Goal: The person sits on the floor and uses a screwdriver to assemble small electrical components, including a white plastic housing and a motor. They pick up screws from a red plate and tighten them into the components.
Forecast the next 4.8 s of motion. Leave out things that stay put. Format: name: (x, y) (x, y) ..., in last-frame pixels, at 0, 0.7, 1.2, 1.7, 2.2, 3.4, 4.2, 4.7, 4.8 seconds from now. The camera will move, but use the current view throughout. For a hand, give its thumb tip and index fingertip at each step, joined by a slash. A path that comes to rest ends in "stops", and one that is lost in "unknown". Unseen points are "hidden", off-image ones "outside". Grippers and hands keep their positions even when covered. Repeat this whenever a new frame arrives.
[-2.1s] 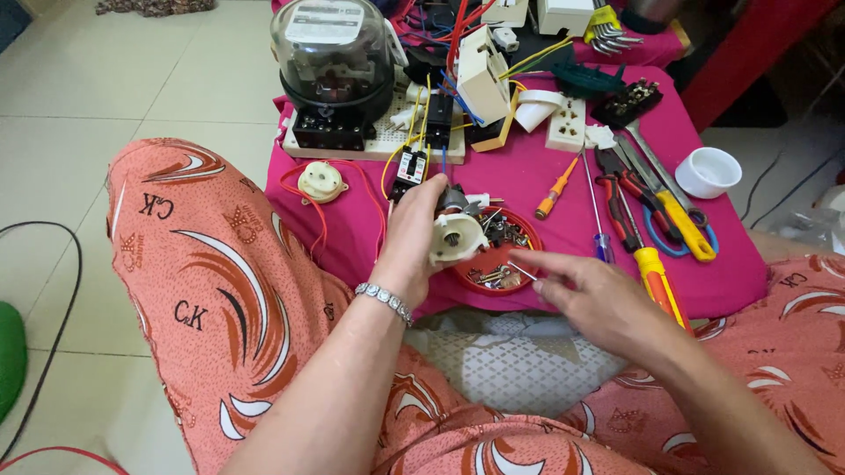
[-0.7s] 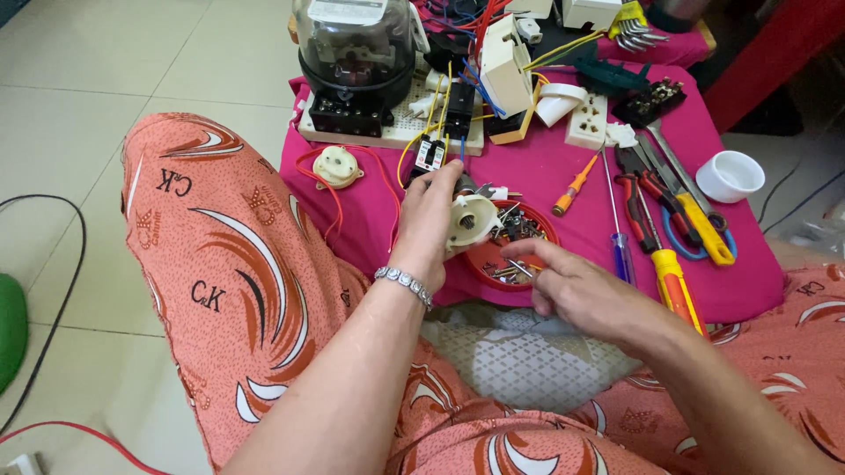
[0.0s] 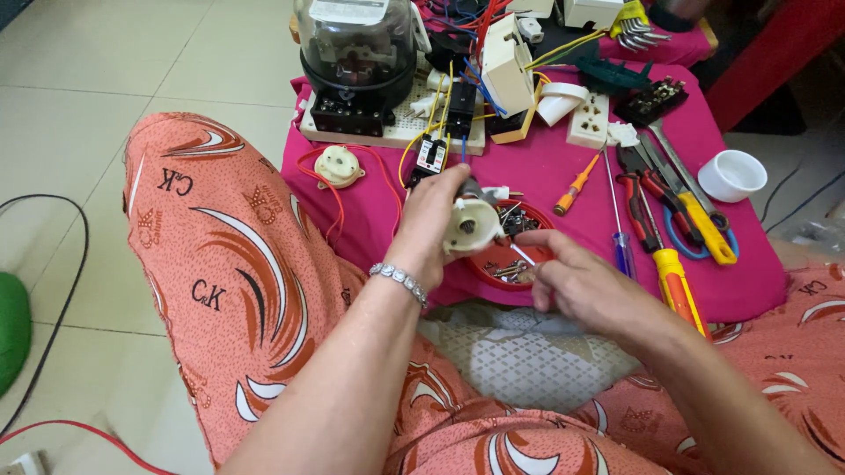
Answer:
white round plastic housing: (471, 226) (473, 288) (456, 291) (455, 299) (466, 253) (451, 210) (433, 188) (441, 182) (440, 185)
small grey electric motor: (470, 191) (498, 260) (478, 270) (476, 245) (474, 219) (447, 174) (414, 162) stops
long screwdriver with red handle: (528, 259) (568, 277) (575, 284) (582, 289) (540, 265) (551, 280) (566, 259) (578, 282) (577, 286)
left hand: (465, 162)/(462, 176) (519, 242)/(528, 224) (497, 250)/(503, 246) (488, 254)/(491, 258) (490, 195)/(491, 192) (437, 149)/(448, 167) (385, 144)/(428, 154) (401, 156)/(423, 153) (400, 156)/(424, 153)
right hand: (542, 272)/(516, 243) (552, 258)/(528, 239) (559, 265)/(533, 252) (565, 272)/(545, 266) (547, 278)/(533, 267) (521, 288)/(516, 240) (572, 293)/(554, 241) (587, 321)/(570, 271) (587, 323)/(565, 274)

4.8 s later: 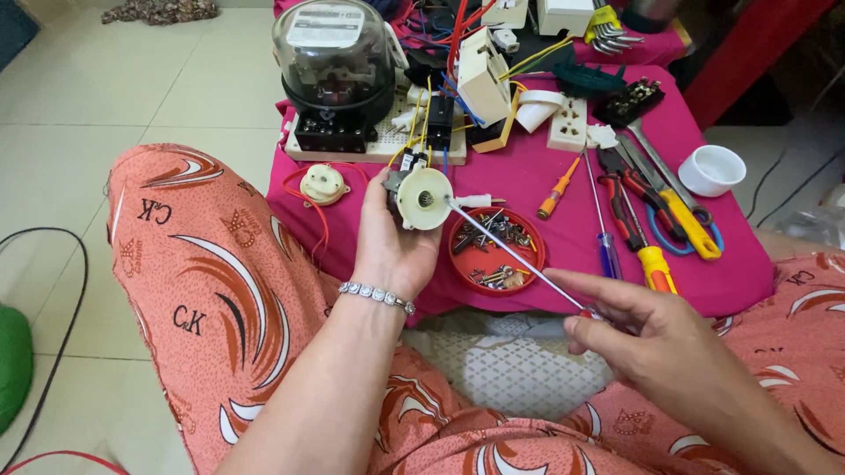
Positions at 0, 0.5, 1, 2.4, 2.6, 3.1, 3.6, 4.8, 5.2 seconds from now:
white round plastic housing: (424, 198) (417, 203) (421, 203) (435, 216) (437, 217) (444, 219) (448, 224) (440, 220) (419, 209)
small grey electric motor: (395, 183) (391, 186) (377, 177) (395, 188) (396, 188) (404, 189) (410, 193) (393, 199) (369, 195)
long screwdriver with red handle: (561, 292) (546, 296) (542, 294) (537, 313) (540, 312) (542, 319) (541, 304) (523, 235) (540, 249)
left hand: (382, 172)/(407, 168) (376, 155)/(394, 161) (405, 166)/(382, 155) (428, 178)/(396, 162) (430, 179)/(396, 162) (439, 183)/(406, 163) (444, 186)/(412, 167) (424, 163)/(397, 179) (394, 160)/(371, 180)
right hand: (572, 329)/(550, 280) (575, 318)/(531, 283) (581, 290)/(581, 316) (537, 316)/(523, 325) (542, 293)/(515, 313) (527, 293)/(513, 308) (509, 295)/(512, 293) (474, 239)/(474, 228) (499, 284)/(502, 266)

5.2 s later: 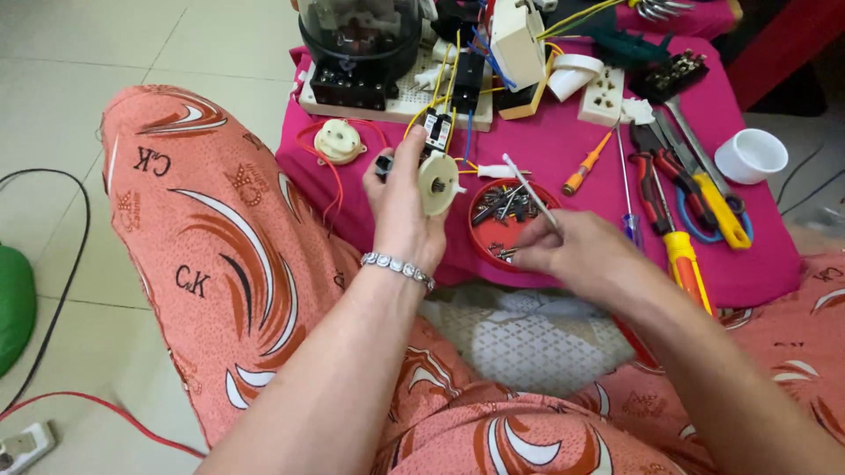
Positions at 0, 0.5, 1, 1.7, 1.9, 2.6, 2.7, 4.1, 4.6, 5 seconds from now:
white round plastic housing: (438, 185) (404, 172) (401, 172) (402, 173) (407, 173) (416, 178) (416, 178) (409, 171) (400, 174) (404, 176)
small grey electric motor: (387, 166) (351, 159) (348, 158) (351, 159) (356, 159) (365, 160) (365, 160) (357, 154) (349, 160) (351, 160)
long screwdriver with red handle: (561, 235) (556, 234) (576, 224) (588, 230) (586, 233) (544, 228) (551, 224) (595, 196) (523, 256) (527, 230)
red round plate of screws: (512, 224) (513, 215) (522, 208) (517, 210) (512, 211) (529, 189) stops
left hand: (418, 129)/(388, 150) (380, 117)/(349, 144) (371, 126)/(354, 138) (376, 127)/(354, 140) (381, 127)/(368, 137) (397, 122)/(370, 146) (399, 121)/(370, 145) (383, 124)/(368, 133) (372, 128)/(359, 139) (375, 129)/(360, 138)
right hand: (516, 268)/(520, 250) (528, 279)/(527, 267) (546, 261)/(551, 253) (550, 263)/(547, 258) (552, 265)/(539, 256) (522, 247)/(497, 239) (532, 243)/(507, 236) (562, 203)/(566, 221) (481, 273)/(457, 257) (491, 249)/(472, 224)

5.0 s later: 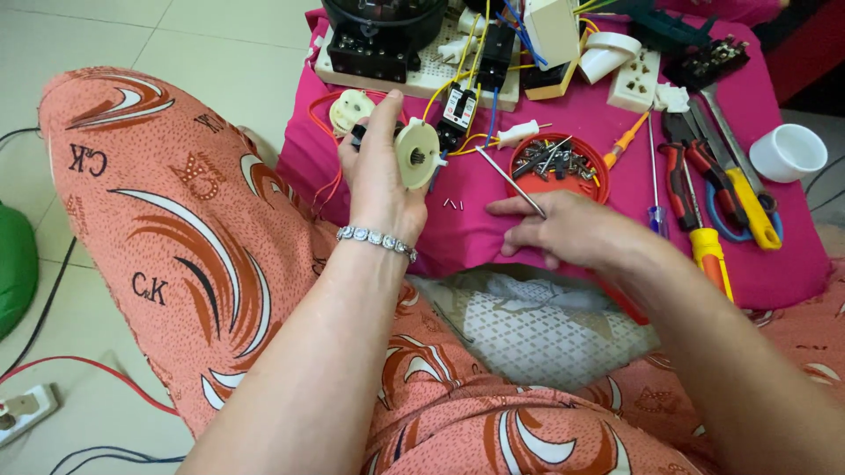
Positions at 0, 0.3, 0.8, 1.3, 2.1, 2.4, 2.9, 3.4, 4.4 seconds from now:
white round plastic housing: (417, 156) (420, 155) (449, 167) (439, 162) (417, 158) (418, 159) stops
small grey electric motor: (360, 136) (363, 135) (396, 143) (384, 138) (362, 136) (361, 136) (362, 134) stops
long screwdriver with red handle: (549, 223) (564, 219) (663, 167) (636, 167) (660, 188) stops
left hand: (388, 102)/(371, 111) (399, 94)/(369, 118) (424, 112)/(417, 121) (413, 108)/(397, 116) (397, 95)/(369, 117) (397, 92)/(371, 116) (398, 93)/(371, 115) (403, 89)/(374, 115) (395, 105)/(384, 113)
right hand: (508, 240)/(488, 211) (514, 219)/(507, 225) (639, 107)/(606, 154) (641, 180)/(637, 145) (463, 261)/(451, 245) (461, 249)/(466, 244) (488, 242)/(490, 264) (478, 314)/(485, 313) (493, 392)/(461, 334)

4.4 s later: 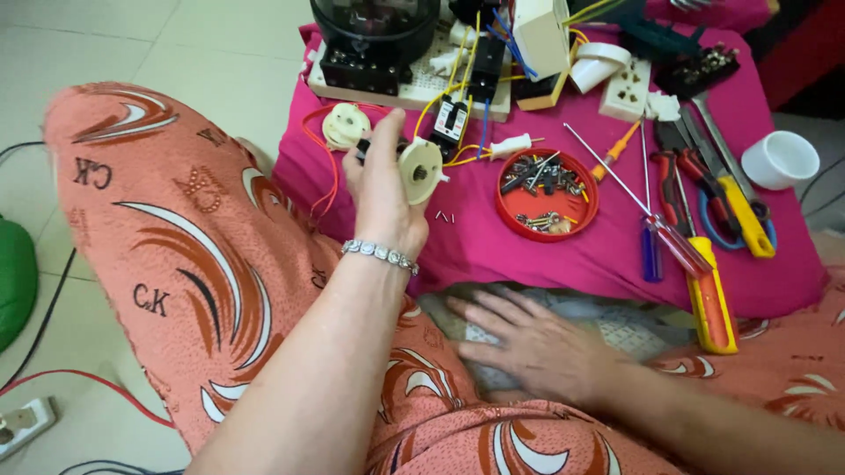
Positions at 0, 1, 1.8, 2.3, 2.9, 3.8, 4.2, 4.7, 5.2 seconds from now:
white round plastic housing: (420, 172) (439, 184) (438, 185) (437, 186) (453, 186) (463, 184) (458, 182) (420, 154) (382, 152)
small grey electric motor: (364, 149) (386, 157) (384, 160) (384, 163) (399, 159) (439, 164) (410, 156) (345, 139) (435, 166)
left hand: (390, 119)/(380, 126) (415, 129)/(394, 138) (419, 127)/(391, 145) (418, 124)/(389, 144) (429, 133)/(408, 134) (440, 119)/(426, 141) (439, 115)/(423, 136) (360, 89)/(321, 111) (437, 107)/(433, 123)
right hand: (492, 401)/(459, 343) (463, 344)/(444, 325) (426, 276)/(433, 280) (467, 273)/(456, 278) (553, 334)/(538, 326) (568, 227)/(590, 201) (481, 178)/(476, 156) (437, 161)/(442, 146) (611, 172)/(616, 173)

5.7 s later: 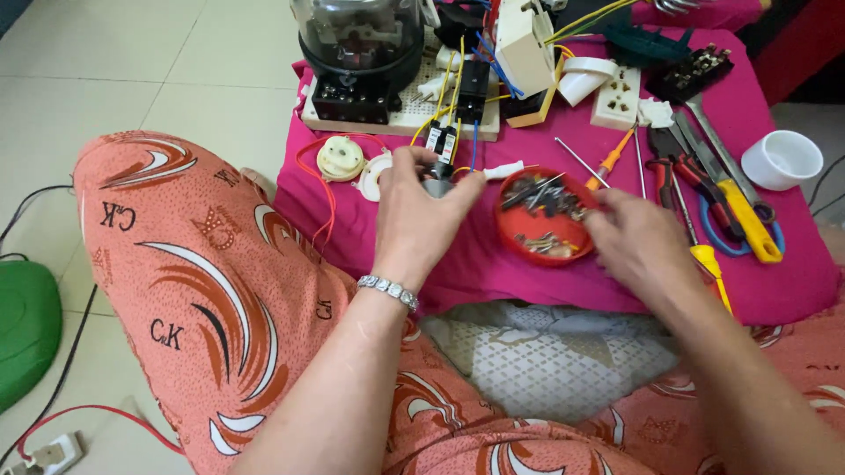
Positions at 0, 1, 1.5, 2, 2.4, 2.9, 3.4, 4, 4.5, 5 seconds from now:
small grey electric motor: (437, 182) (469, 201) (460, 192) stops
red round plate of screws: (547, 216) (545, 220) (532, 231) stops
left hand: (475, 178)/(430, 162) (480, 222)/(480, 178) (472, 213)/(471, 173) stops
right hand: (599, 218)/(597, 197) (590, 230)/(603, 212) (597, 235)/(584, 222) (559, 259)/(537, 258) (551, 262)/(539, 258) (576, 247)/(559, 248) (577, 246)/(554, 247) (595, 245)/(581, 244) (590, 246)/(564, 246) (589, 251)/(569, 248)

